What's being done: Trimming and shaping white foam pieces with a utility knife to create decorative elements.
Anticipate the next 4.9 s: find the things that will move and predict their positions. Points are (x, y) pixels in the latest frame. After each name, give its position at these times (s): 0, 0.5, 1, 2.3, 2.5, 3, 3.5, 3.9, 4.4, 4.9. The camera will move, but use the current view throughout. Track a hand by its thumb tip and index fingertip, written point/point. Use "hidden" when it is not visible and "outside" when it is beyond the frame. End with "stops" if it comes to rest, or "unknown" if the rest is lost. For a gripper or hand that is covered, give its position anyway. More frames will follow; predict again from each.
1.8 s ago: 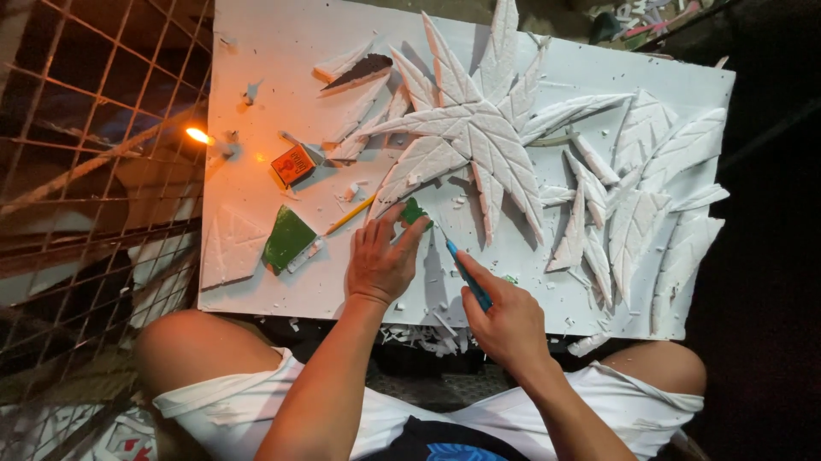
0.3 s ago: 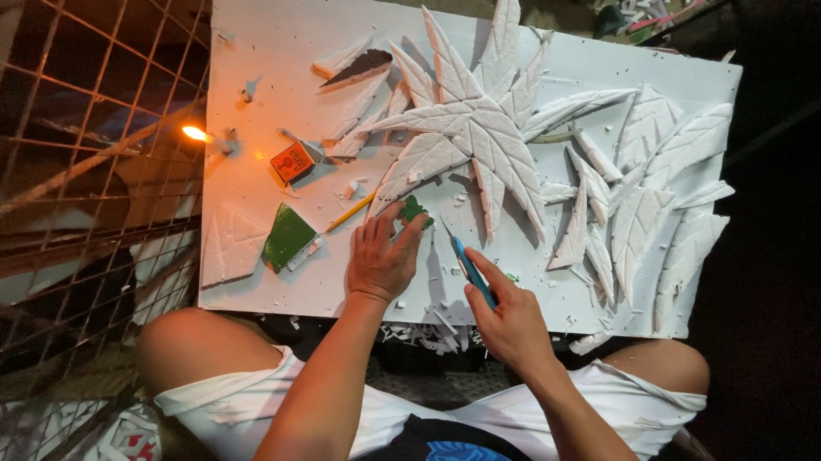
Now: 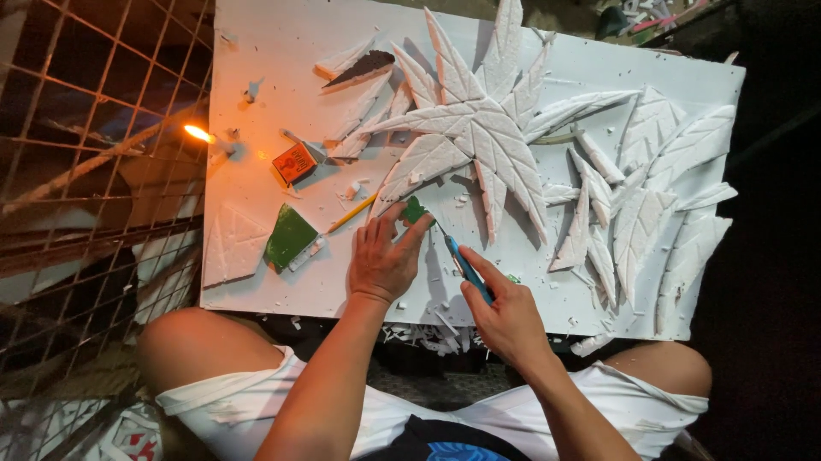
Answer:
blue utility knife: (468, 270) (463, 270) (477, 285) (492, 326) stops
small scalloped green foam piece: (414, 211) (412, 212) (420, 219) (426, 223) (430, 223) (430, 233) (428, 230) (428, 231) (426, 230) (421, 226)
left hand: (418, 233)/(426, 220) (418, 232)/(425, 220) (419, 236)/(420, 200) (434, 236)/(409, 223) (425, 234)/(409, 216) (407, 225)/(403, 227) (408, 229)/(412, 223) (410, 227)/(405, 231) (423, 243)/(415, 210) (416, 239)/(408, 216)
right hand: (467, 285)/(460, 250) (455, 292)/(452, 251) (474, 299)/(478, 271) (439, 224)/(440, 210) (448, 224)/(444, 213) (447, 233)/(443, 220) (445, 232)/(443, 220) (443, 232)/(440, 220) (443, 231)/(441, 220) (433, 228)/(437, 217)

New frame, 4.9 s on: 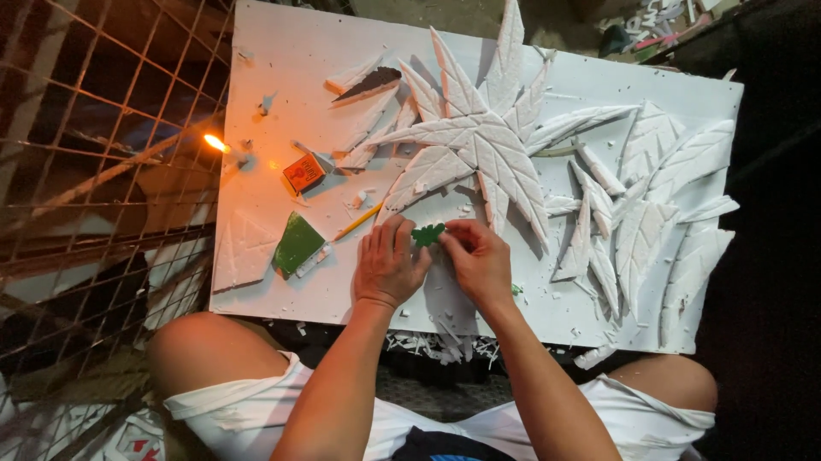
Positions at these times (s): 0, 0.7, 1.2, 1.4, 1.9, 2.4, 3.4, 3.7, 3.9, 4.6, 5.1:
small scalloped green foam piece: (427, 236) (432, 231) (462, 188) (464, 186) (464, 183) (467, 181) (468, 179) (468, 179) (469, 180) (469, 198) (474, 184)
left hand: (423, 248)/(415, 226) (424, 246)/(419, 222) (428, 237)/(419, 210) (427, 236)/(420, 214) (425, 237)/(418, 215) (429, 238)/(423, 217) stops
right hand: (440, 238)/(444, 227) (436, 243)/(440, 211) (464, 195)/(477, 165) (463, 194)/(475, 170) (485, 196)/(484, 182) (469, 195)/(482, 177) (460, 195)/(485, 163) (455, 193)/(485, 161) (454, 198)/(489, 153) (452, 209)/(478, 209) (459, 203)/(477, 201)

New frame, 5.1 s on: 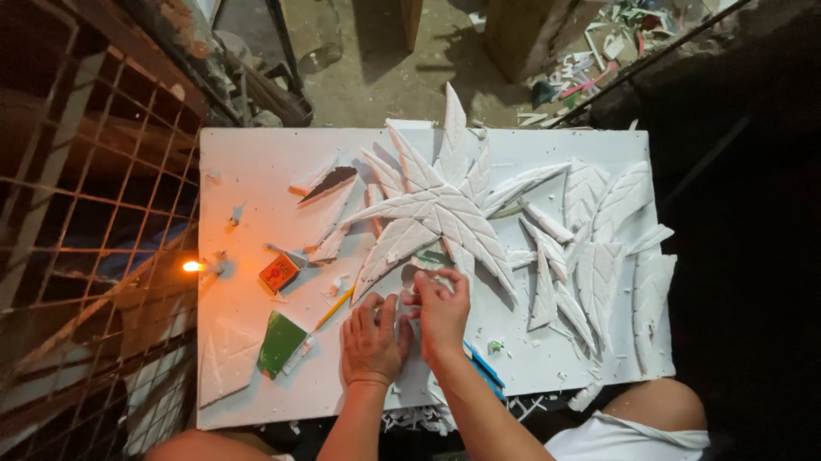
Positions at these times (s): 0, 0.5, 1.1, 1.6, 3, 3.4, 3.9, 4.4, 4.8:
small scalloped green foam piece: (432, 259) (414, 267) (428, 256) (432, 255) (430, 264) (424, 258) stops
left hand: (402, 319)/(393, 294) (380, 313)/(374, 292) (384, 287)/(384, 275) (382, 290)/(374, 264) stops
right hand: (421, 278)/(438, 272) (418, 286)/(423, 265) (437, 263)/(438, 254) (417, 269)/(435, 260) (429, 277)/(433, 254) (430, 266)/(427, 247) (422, 271)/(435, 253) (414, 263)/(435, 247) (414, 271)/(439, 248)

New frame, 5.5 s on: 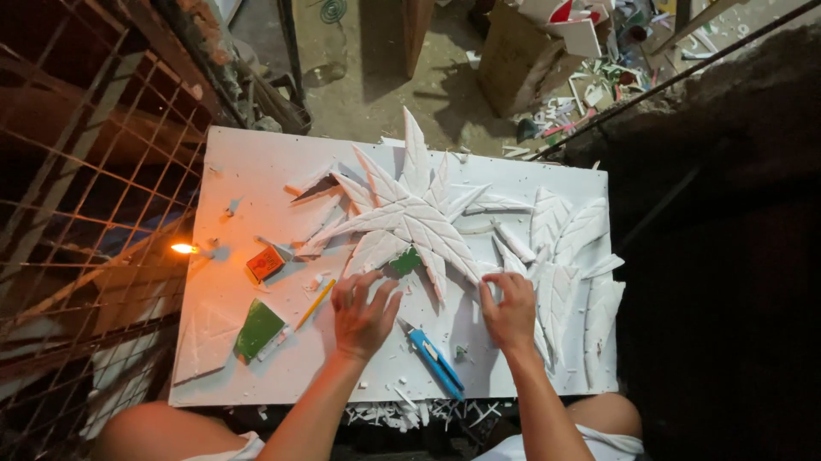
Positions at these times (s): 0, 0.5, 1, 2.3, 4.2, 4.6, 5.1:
translucent glue stick: (475, 229) hidden hidden (201, 258) hidden hidden hidden
left hand: (400, 290)/(397, 283) (399, 267)/(400, 258) (397, 263)/(394, 259) (380, 263)/(378, 259) (387, 269)/(385, 267) (391, 272)/(385, 269) (389, 286)/(390, 286)
right hand: (480, 283)/(482, 279) (474, 230)/(470, 221) (477, 232)/(475, 231) (223, 277)/(227, 269) (393, 270)/(383, 259) (458, 295)/(448, 290) (428, 290)/(427, 286)

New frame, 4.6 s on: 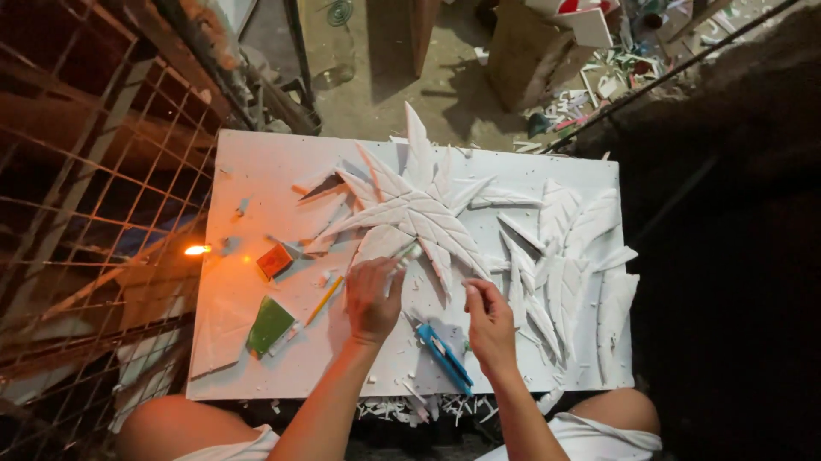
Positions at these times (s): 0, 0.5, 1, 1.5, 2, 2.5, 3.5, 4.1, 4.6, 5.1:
small scalloped green foam piece: (407, 251) (415, 273) (417, 275) (406, 269) (406, 267) (412, 265) (427, 263) (424, 258) stops
left hand: (406, 267)/(400, 263) (404, 281)/(405, 281) (411, 284)/(407, 282) (400, 277)/(398, 277) (401, 275)/(398, 273) (405, 274)/(400, 271) (426, 274)/(423, 275) (421, 268)/(422, 274) stops
right hand: (471, 290)/(462, 285) (442, 284)/(441, 280) (441, 277)/(443, 290) (433, 299)/(437, 300) (429, 297)/(429, 297) (435, 294)/(430, 308) (480, 259)/(484, 245) (433, 267)/(437, 252) (431, 263)/(433, 250) (432, 260)/(431, 250)

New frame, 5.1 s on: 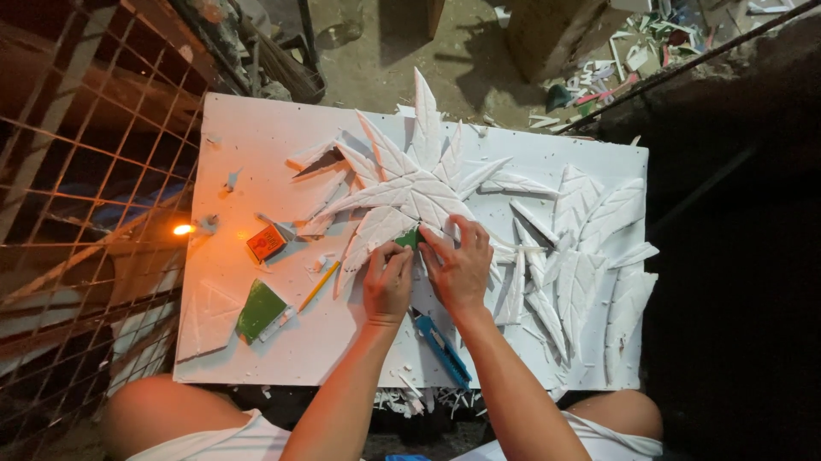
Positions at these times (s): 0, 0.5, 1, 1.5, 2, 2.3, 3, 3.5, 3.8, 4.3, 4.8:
left hand: (408, 246)/(410, 257) (385, 264)/(383, 256) (369, 258)/(377, 240) (369, 258)/(376, 240) (376, 258)/(374, 251) (373, 258)/(371, 249) (369, 256)/(369, 250) (383, 320)/(378, 298) stops
right hand: (420, 242)/(420, 231) (419, 241)/(419, 230) (412, 249)/(418, 229) (406, 249)/(418, 229) (408, 251)/(419, 230) (471, 262)/(476, 244) (527, 252)/(529, 248) (443, 239)/(443, 228) (403, 239)/(404, 231) (433, 260)/(466, 213) (437, 259)/(465, 213)

